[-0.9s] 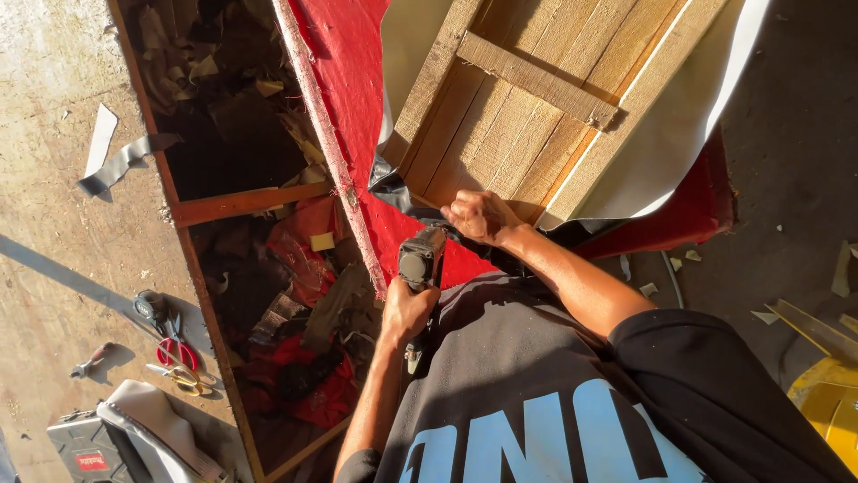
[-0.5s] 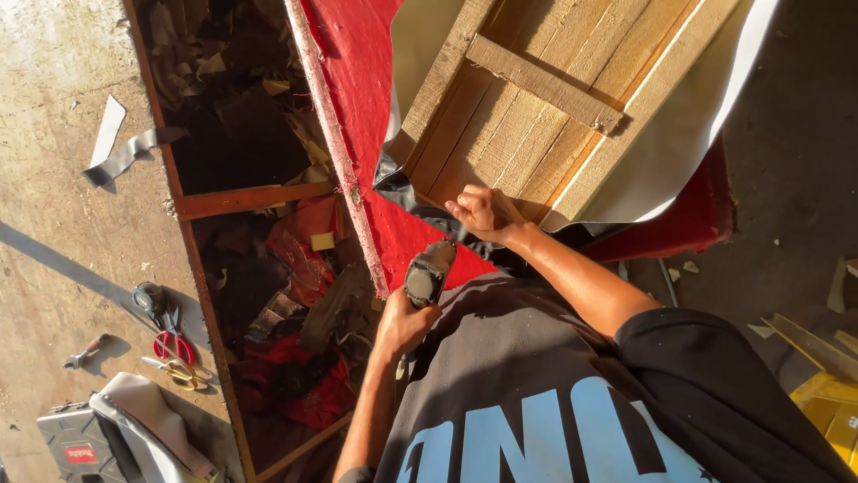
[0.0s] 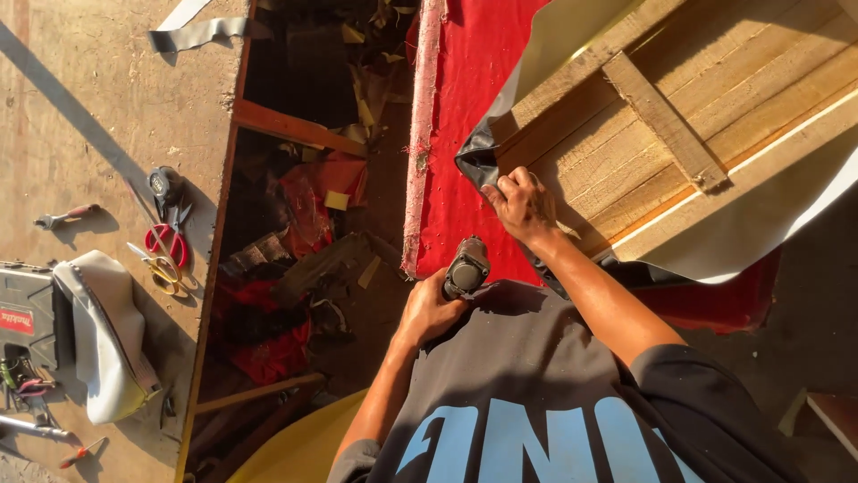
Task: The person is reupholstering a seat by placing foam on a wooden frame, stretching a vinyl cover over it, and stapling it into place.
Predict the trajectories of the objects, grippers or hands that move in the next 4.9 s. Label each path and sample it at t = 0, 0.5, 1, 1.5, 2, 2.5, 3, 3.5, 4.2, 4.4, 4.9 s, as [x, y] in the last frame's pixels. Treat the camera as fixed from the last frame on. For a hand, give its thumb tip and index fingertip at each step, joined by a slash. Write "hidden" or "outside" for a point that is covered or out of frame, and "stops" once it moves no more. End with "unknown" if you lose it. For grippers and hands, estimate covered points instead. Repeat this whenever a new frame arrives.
pneumatic staple gun: [465, 272] [441, 232] [458, 205] [471, 224] [468, 263] [374, 292] [277, 259] [278, 243] [259, 215] [238, 222] [218, 233]
left hand: [466, 303]/[462, 284] [445, 267]/[443, 266] [462, 246]/[455, 253] [467, 263]/[460, 268] [461, 293]/[456, 275] [358, 335]/[376, 333] [254, 285]/[262, 269] [185, 343]/[192, 335] [135, 387]/[125, 385] [181, 383]/[186, 381] [119, 411]/[118, 409]
right hand: [481, 192]/[506, 198] [486, 183]/[510, 197] [488, 183]/[509, 198] [488, 176]/[511, 193] [544, 250]/[562, 242] [428, 272]/[406, 310] [297, 276]/[294, 268] [281, 241]/[279, 245] [249, 197]/[256, 209] [226, 205]/[237, 215] [206, 210]/[226, 228]

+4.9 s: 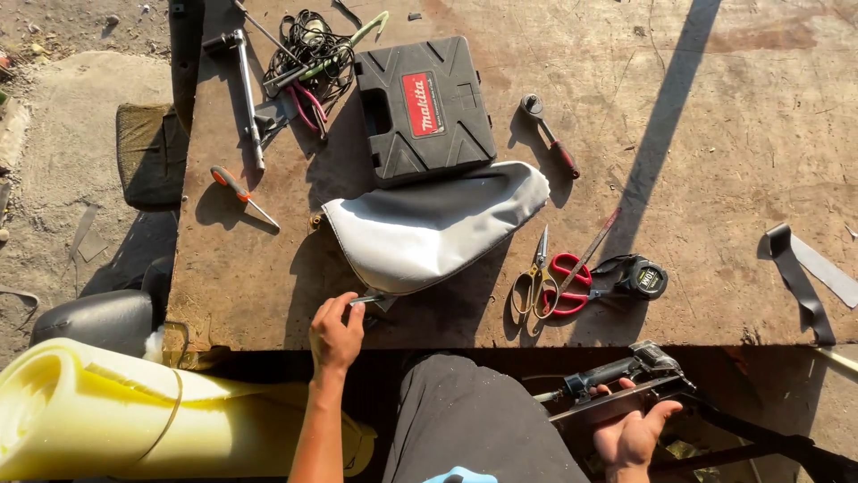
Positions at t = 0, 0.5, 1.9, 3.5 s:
pneumatic staple gun: [622, 382] [621, 367] [727, 318] [718, 226]
strip of staples: [365, 299] [531, 300] [733, 335] hidden
left hand: [358, 305]/[356, 296] [523, 305]/[529, 288] [722, 338]/[763, 324] [759, 196]/[730, 199]
right hand: [680, 405]/[622, 382] [625, 380]/[614, 356] [689, 367]/[696, 333] [699, 251]/[686, 244]

